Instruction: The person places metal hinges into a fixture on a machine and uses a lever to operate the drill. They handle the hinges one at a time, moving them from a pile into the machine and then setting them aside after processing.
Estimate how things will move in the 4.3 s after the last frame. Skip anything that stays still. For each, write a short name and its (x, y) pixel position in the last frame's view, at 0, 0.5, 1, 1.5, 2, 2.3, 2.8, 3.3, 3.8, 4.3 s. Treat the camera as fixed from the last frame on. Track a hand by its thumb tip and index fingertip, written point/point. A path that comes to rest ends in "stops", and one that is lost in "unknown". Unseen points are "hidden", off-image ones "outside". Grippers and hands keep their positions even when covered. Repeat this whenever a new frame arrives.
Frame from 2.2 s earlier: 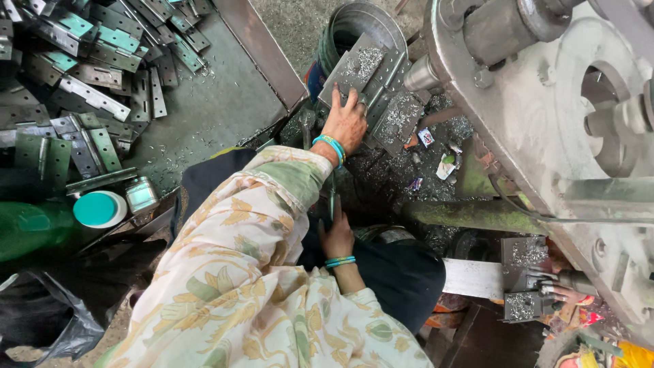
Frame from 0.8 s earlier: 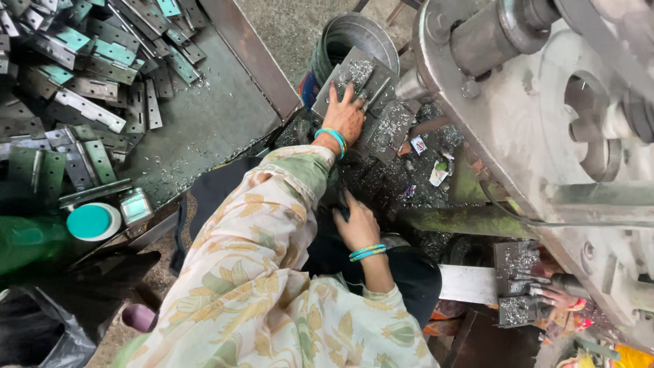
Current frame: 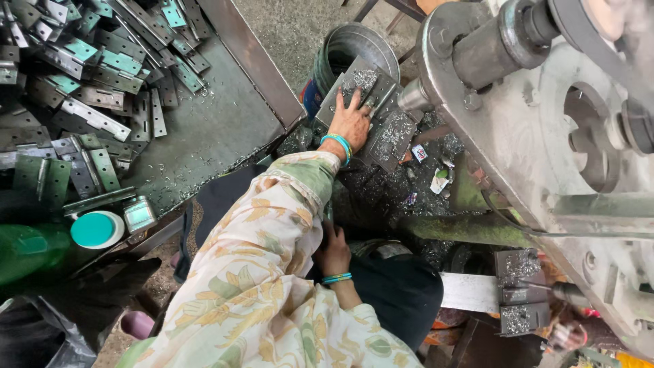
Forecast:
metal drill lever with black grip: (328, 215) (339, 203) (344, 194) (348, 200) (348, 200) (341, 200) (337, 194) (337, 198) (333, 199) (334, 204)
steel butt hinge: (381, 100) (372, 114) (365, 135) (394, 150) (361, 124) stops
left hand: (367, 124)/(367, 115) (354, 145)/(352, 138) (352, 157)/(354, 146) (374, 141)/(376, 134) (352, 149)/(353, 129) (351, 142)/(349, 136) stops
right hand: (314, 237)/(325, 216) (337, 223)/(347, 203) (341, 220)/(353, 196) (396, 169)/(408, 155) (359, 159)/(366, 141) (336, 221)/(347, 199) (334, 216)/(343, 196) (331, 222)/(338, 207) (326, 228)/(333, 213) (326, 234)/(333, 221)

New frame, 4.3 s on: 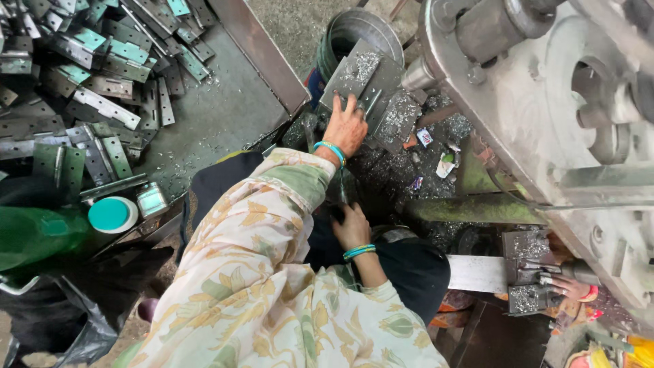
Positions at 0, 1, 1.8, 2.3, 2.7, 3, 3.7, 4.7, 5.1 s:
metal drill lever with black grip: (341, 190) (336, 196) (341, 194) (338, 202) (343, 185) (339, 179) (341, 179) (333, 176) (330, 176)
steel butt hinge: (371, 105) (381, 92) (386, 85) (394, 81) (413, 104) stops
steel butt hinge: (166, 102) (166, 102) (166, 102) (166, 102) (166, 102) (166, 102) (162, 129) (202, 139) (190, 139)
left hand: (360, 129)/(356, 124) (365, 113)/(362, 110) (367, 115)/(365, 106) (371, 113)/(369, 106) (338, 97)/(338, 72) (179, 142)/(167, 120) (191, 145)/(179, 130) (215, 151)/(219, 129) (192, 150)/(191, 122)
right hand: (334, 219)/(340, 206) (323, 221)/(328, 207) (333, 221)/(335, 206) (326, 227)/(329, 216) (342, 218)/(347, 202) (340, 219)/(345, 205) (343, 219)/(347, 203) (331, 216)/(336, 201) (325, 216)/(331, 199)

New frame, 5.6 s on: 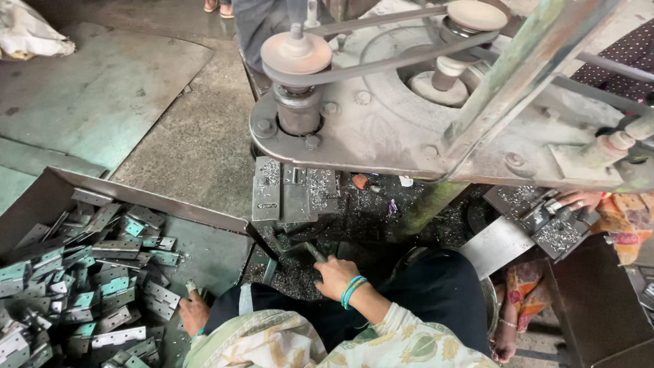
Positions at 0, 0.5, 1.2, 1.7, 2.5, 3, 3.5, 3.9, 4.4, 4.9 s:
metal drill lever with black grip: (306, 247) (306, 248) (312, 257) (316, 244) (322, 256) (325, 265) (327, 259) (323, 248) (320, 249) (327, 257)
steel butt hinge: (198, 298) (190, 251) (289, 200) (299, 180) (299, 171) (298, 164) (295, 156) (299, 150) (300, 164) (298, 161)
left hand: (199, 295)/(192, 287) (194, 262)/(176, 243) (306, 223)/(302, 205) (302, 212)/(305, 201) (304, 204)/(301, 201) (305, 203)/(301, 203) (302, 195)/(301, 193) (302, 181)/(301, 177) stops
right hand: (317, 285)/(318, 269) (316, 287)/(319, 272) (318, 282)/(320, 277) (323, 276)/(327, 260) (330, 288)/(326, 264) (329, 295)/(326, 281) (338, 291)/(333, 274) (331, 268)/(331, 255) (327, 270)/(329, 256) (332, 283)/(334, 268)

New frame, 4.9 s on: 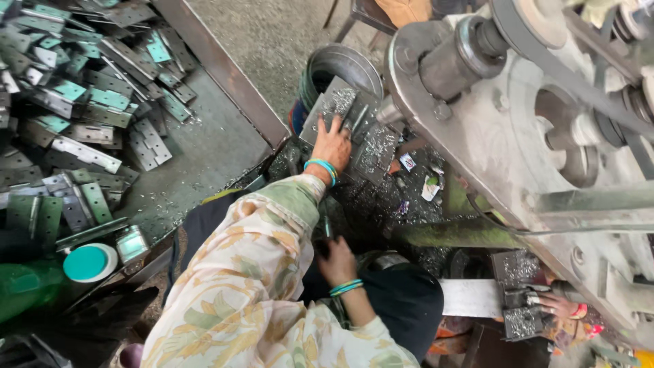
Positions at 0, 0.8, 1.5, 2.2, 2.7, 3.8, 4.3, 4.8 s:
metal drill lever with black grip: (326, 225) (325, 227) (333, 221) (342, 215) (342, 215) (318, 234) (319, 236) (325, 224)
steel butt hinge: (358, 120) (364, 115) (347, 156) (377, 157) (349, 142) (349, 130) (354, 123) (355, 116)
left hand: (347, 146)/(344, 141) (354, 138)/(353, 124) (334, 175)/(333, 166) (362, 146)/(363, 137) (338, 159)/(337, 148) (338, 149)/(336, 145) (343, 140)/(342, 135) (346, 144)/(341, 138)
right hand: (317, 251)/(325, 238) (313, 256)/(319, 243) (329, 243)/(335, 229) (381, 177)/(391, 167) (345, 201)/(351, 181) (308, 259)/(310, 243) (312, 260)/(317, 246) (322, 251)/(326, 236)

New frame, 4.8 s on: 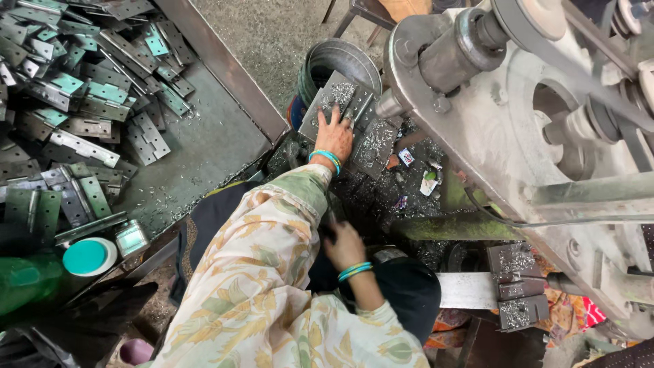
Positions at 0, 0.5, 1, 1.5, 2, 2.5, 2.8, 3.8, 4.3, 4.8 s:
metal drill lever with black grip: (329, 217) (337, 208) (328, 198) (330, 196) (327, 195) (330, 195) (334, 206) (325, 213) (331, 208) (327, 220)
steel butt hinge: (147, 138) (147, 138) (161, 138) (155, 153) (193, 144) (313, 119) (347, 140) (355, 111) stops
left hand: (351, 136)/(346, 131) (341, 129)/(343, 115) (190, 166)/(179, 147) (178, 159)/(153, 152) (186, 152)/(176, 133) (302, 120)/(297, 99) (334, 163)/(332, 155) (337, 149)/(337, 143) (339, 144)/(339, 141) (338, 142)/(337, 138)
right hand: (326, 243)/(330, 228) (332, 236)/(340, 216) (339, 227)/(343, 213) (332, 229)/(336, 217) (329, 231)/(333, 217) (329, 225)/(334, 210) (330, 228)/(337, 211) (323, 246)/(329, 225) (327, 232)/(333, 218) (316, 248)/(324, 232)

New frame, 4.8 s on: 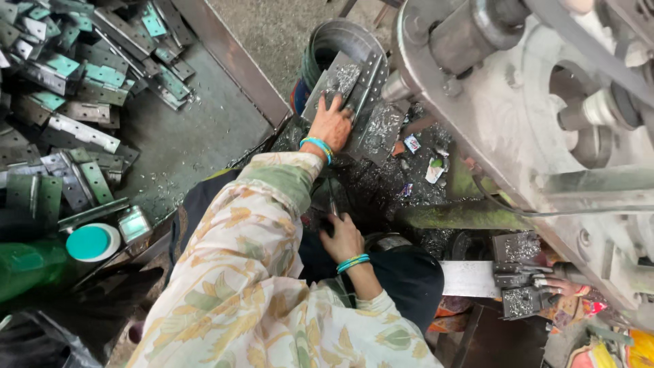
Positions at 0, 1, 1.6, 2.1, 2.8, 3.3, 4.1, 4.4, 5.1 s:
metal drill lever with black grip: (332, 204) (337, 207) (333, 210) (340, 194) (345, 198) (349, 193) (327, 207) (335, 199) (326, 211)
steel butt hinge: (366, 89) (377, 93) (373, 93) (364, 106) (364, 145) (373, 135) (358, 114) (361, 110) (366, 99)
left hand: (344, 125)/(343, 121) (360, 113)/(359, 112) (358, 120)/(358, 112) (349, 132)/(348, 127) (347, 152)/(355, 138) (343, 117)/(343, 97) (344, 139)/(344, 128) (349, 130)/(353, 117) (349, 120)/(348, 115)
right hand: (321, 231)/(329, 216) (328, 235)/(332, 218) (322, 236)/(329, 220) (337, 217)/(343, 204) (349, 201)/(358, 183) (385, 154)/(389, 145) (318, 243)/(323, 220) (332, 230)/(337, 210) (316, 239)/(319, 227)

